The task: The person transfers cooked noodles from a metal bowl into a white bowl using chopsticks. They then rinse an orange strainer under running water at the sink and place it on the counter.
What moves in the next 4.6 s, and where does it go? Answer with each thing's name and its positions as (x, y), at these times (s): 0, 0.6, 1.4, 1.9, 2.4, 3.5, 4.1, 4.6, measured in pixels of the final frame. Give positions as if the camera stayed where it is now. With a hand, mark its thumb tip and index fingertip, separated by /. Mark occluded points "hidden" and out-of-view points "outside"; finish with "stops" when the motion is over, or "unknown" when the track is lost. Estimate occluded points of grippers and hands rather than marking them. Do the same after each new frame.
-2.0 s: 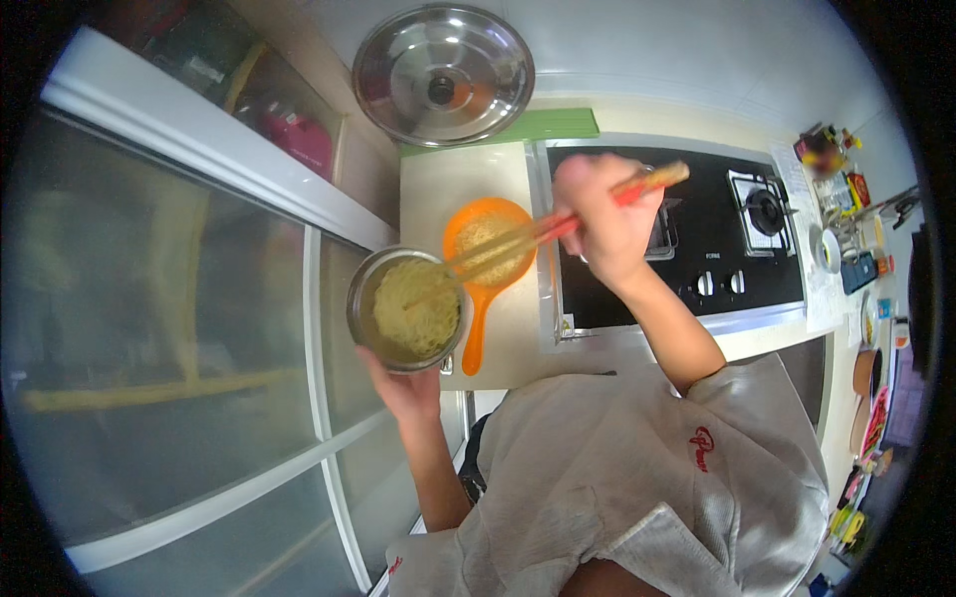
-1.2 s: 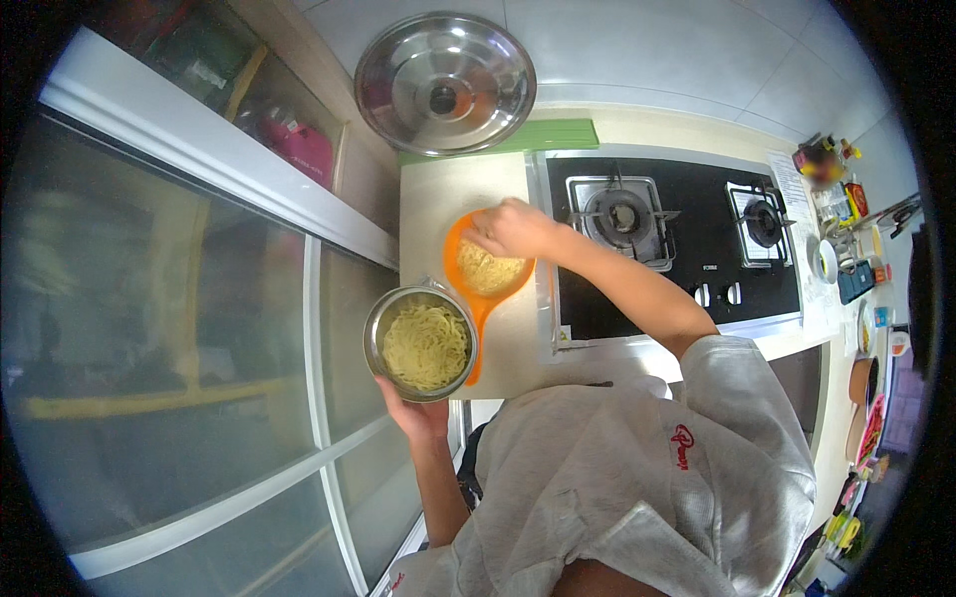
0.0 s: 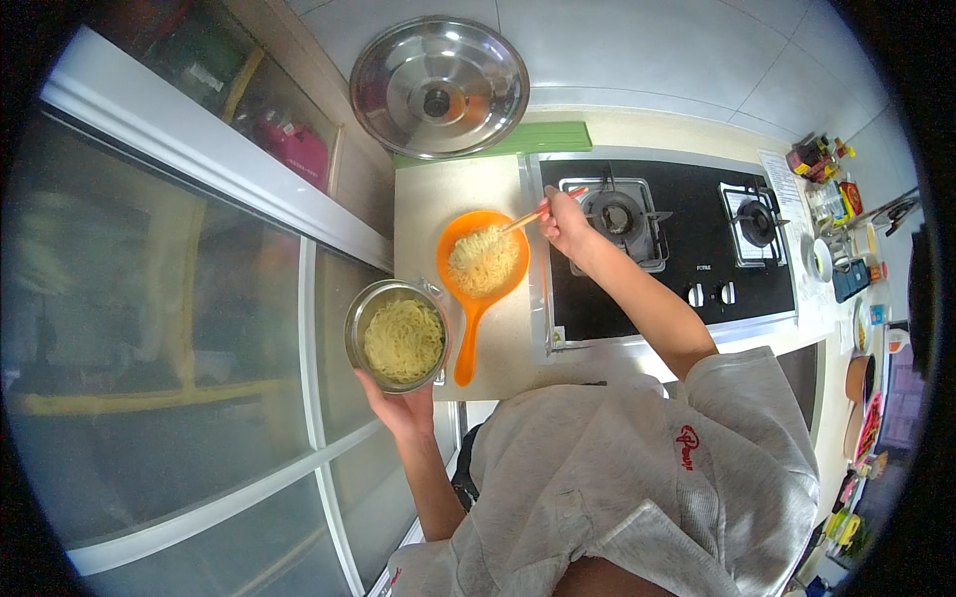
pair of wooden chopsticks with red ends: (532, 216) (502, 256) (496, 242) (510, 230) (520, 221) (526, 191) (514, 121) (495, 43)
clump of cooked noodles: (480, 255) (475, 265) (477, 260) (479, 266) (482, 270) (470, 232) (432, 174) (395, 104)
right hand: (547, 194)/(544, 202) (486, 264)/(508, 261) (488, 231)/(505, 238) (459, 231)/(470, 231) (516, 196)/(519, 214) (543, 161)/(540, 173) (531, 92)/(532, 104) (518, 28)/(519, 29)

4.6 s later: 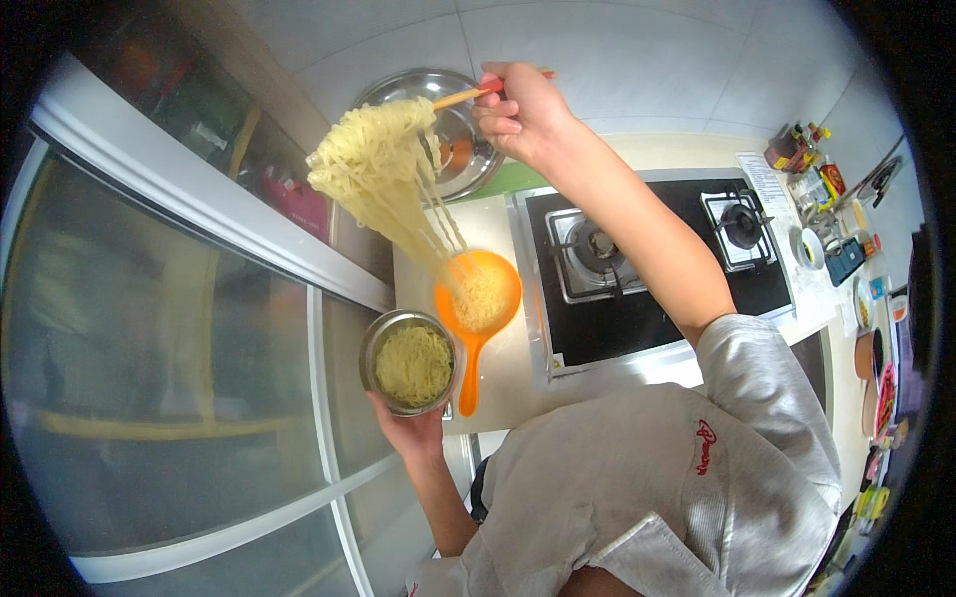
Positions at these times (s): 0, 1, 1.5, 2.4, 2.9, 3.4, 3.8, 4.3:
stainless steel bowl: (409, 361) (412, 357) (408, 351) (413, 339) (414, 338) stops
pair of wooden chopsticks with red ends: (466, 96) (481, 76) (492, 162) hidden hidden hidden hidden hidden
clump of cooked noodles: (381, 164) (394, 144) (423, 220) (339, 52) (334, 50) (320, 34) (317, 18) (314, 13)
left hand: (368, 392)/(390, 356) (368, 386)/(388, 351) (369, 384)/(388, 348) (374, 369)/(395, 336) (378, 366)/(395, 334) (378, 360)/(397, 328) stops
right hand: (485, 79)/(485, 80) (505, 60)/(506, 64) (508, 132)/(508, 143) outside outside outside outside unknown

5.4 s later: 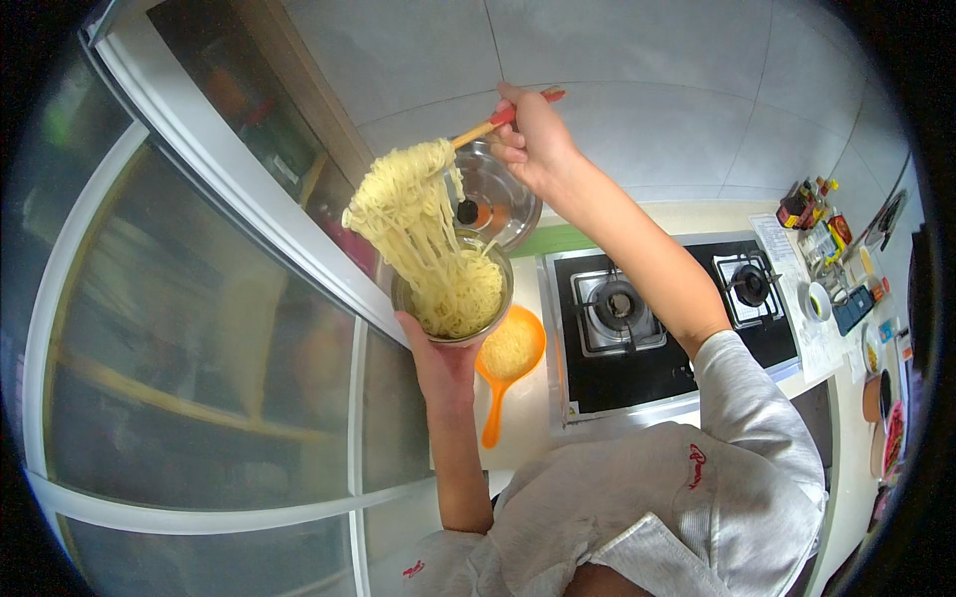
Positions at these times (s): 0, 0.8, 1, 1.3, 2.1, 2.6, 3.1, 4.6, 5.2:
stainless steel bowl: (454, 296) (441, 298) (440, 299) (439, 301) (441, 310) (445, 324) (422, 326) (471, 341) (466, 333)
pair of wooden chopsticks with red ends: (485, 128) (497, 193) (497, 196) (497, 197) (496, 205) (547, 199) (536, 330) (507, 122) (538, 292)
clump of cooked noodles: (409, 216) (439, 277) (440, 280) (440, 280) (441, 286) (446, 324) (424, 324) (473, 341) (467, 335)
right hand: (504, 88)/(502, 105) (499, 145)/(502, 176) (499, 149)/(502, 180) (501, 150)/(503, 180) (498, 156)/(501, 188) (523, 169)/(548, 204) (542, 322)/(546, 334) (602, 68)/(570, 108) (523, 278)/(531, 286)

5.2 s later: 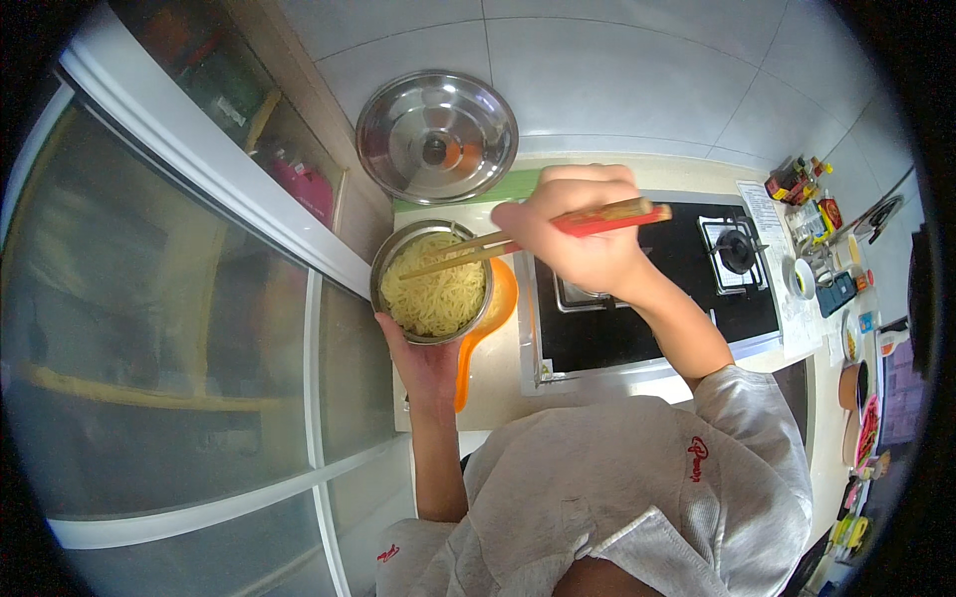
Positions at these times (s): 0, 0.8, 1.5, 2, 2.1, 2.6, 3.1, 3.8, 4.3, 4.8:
stainless steel bowl: (432, 282) (431, 278) (449, 284) (423, 299) (431, 298) (430, 313) (483, 323) (685, 413) (460, 285) (424, 241)
pair of wooden chopsticks with red ends: (523, 239) (532, 245) (506, 247) (518, 261) (519, 291) (515, 278) (571, 270) (786, 428) (726, 365) (681, 341)
clump of cooked noodles: (433, 285) (433, 280) (450, 284) (425, 301) (428, 302) (427, 316) (479, 322) (685, 414) (463, 287) (427, 243)
left hand: (378, 313)/(407, 276) (381, 318)/(406, 277) (399, 317)/(427, 281) (373, 328)/(403, 294) (376, 329)/(403, 295) (368, 342)/(399, 311) (417, 342)/(452, 310) (624, 407)/(640, 383) (391, 285)/(419, 266) (391, 245)/(407, 239)
right hand: (504, 221)/(514, 230) (600, 285)/(564, 260) (581, 337)/(547, 272) (492, 255)/(514, 275) (485, 281)/(501, 293) (467, 284)/(503, 280) (574, 203)/(580, 260) (785, 418)/(786, 434) (791, 335)/(764, 370) (748, 317)/(730, 347)

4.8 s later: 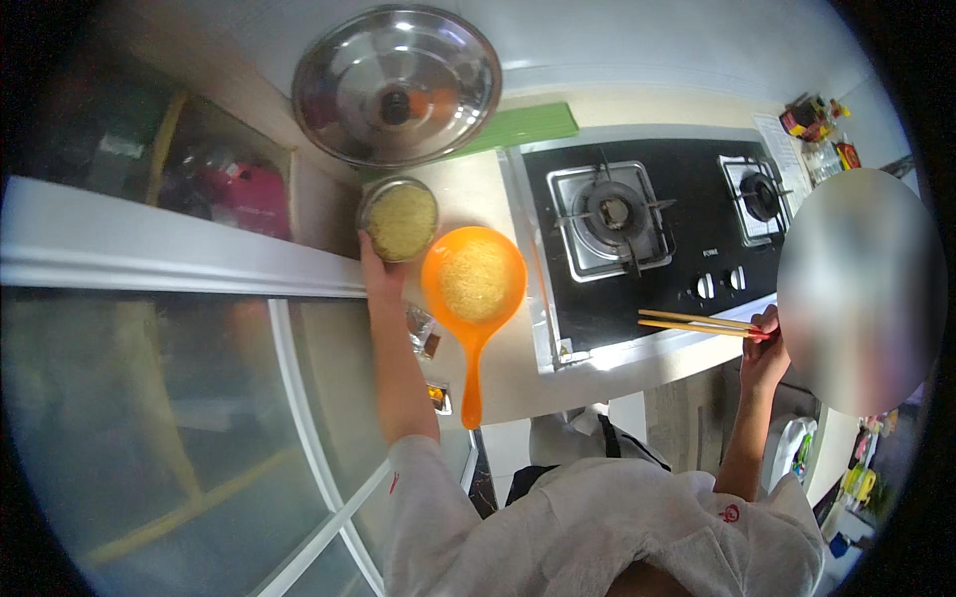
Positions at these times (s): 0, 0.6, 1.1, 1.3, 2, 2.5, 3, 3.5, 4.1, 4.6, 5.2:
pair of wooden chopsticks with red ends: (717, 325) (687, 409) (616, 358) (630, 361) (658, 418) (662, 418) (662, 404) (687, 400) (693, 416) (497, 268) hidden
white ceramic bowl: hidden hidden hidden hidden (640, 370) (619, 372) (625, 386) (631, 473) (549, 423) (527, 374) (534, 387)
black-fronted dish drawer: hidden hidden hidden hidden (663, 388) (664, 387) (663, 365) hidden hidden hidden hidden
left hand: (362, 228)/(380, 215) (555, 506)/(545, 499) (561, 583)/(559, 582) (552, 594)/(552, 594) (621, 417)/(620, 408) (617, 371)/(611, 369) (616, 395)/(614, 390) (620, 504)/(621, 500) (564, 448)/(564, 442) (551, 409)/(550, 399) (538, 417)/(505, 389)
right hand: (792, 304)/(771, 336) (682, 409)/(676, 420) (649, 332)/(639, 330) (665, 330)/(654, 331) (667, 386)/(661, 392) (660, 391)/(654, 403) (658, 372)/(653, 388) (637, 401)/(638, 387) (728, 388)/(694, 399) (492, 255)/(511, 261) (461, 240)/(480, 238)

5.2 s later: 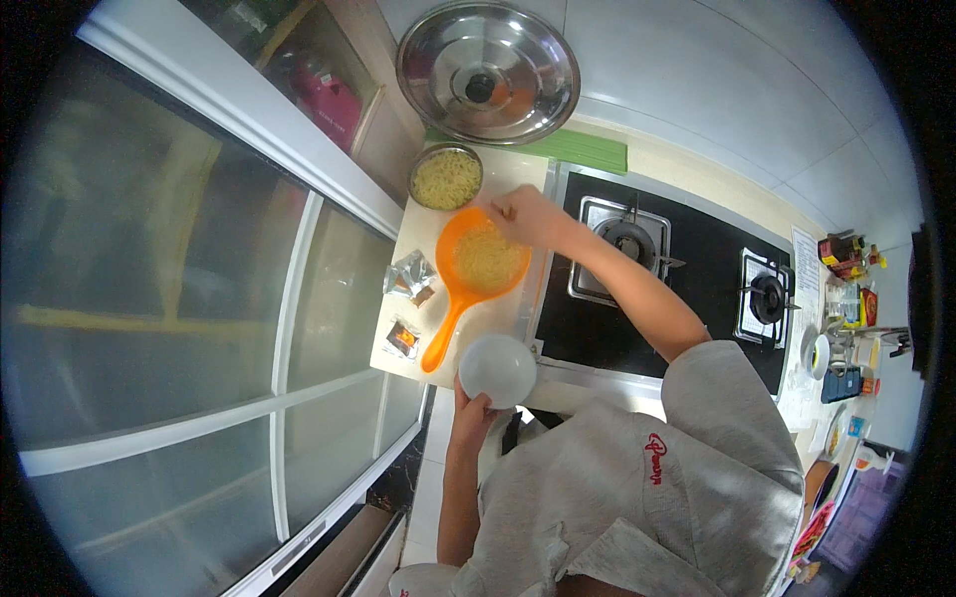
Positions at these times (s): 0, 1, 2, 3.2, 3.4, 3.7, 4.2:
pair of wooden chopsticks with red ends: hidden (530, 224) (525, 179) outside outside outside (504, 192)
white ceramic bowl: (497, 372) (417, 409) (404, 359) (447, 280) (458, 263) (441, 247) (404, 291)
clump of cooked noodles: (487, 258) (483, 259) (463, 230) (369, 19) (328, 1) (307, 73) (402, 305)
left hand: (489, 401)/(472, 364) (387, 421)/(392, 389) (370, 371)/(383, 342) (422, 270)/(406, 262) (425, 255)/(419, 249) (387, 267)/(416, 234) (352, 320)/(383, 282)
right hand: (490, 215)/(506, 221) (541, 191)/(541, 206) (548, 137)/(549, 156) outside outside outside (507, 117)/(535, 159)

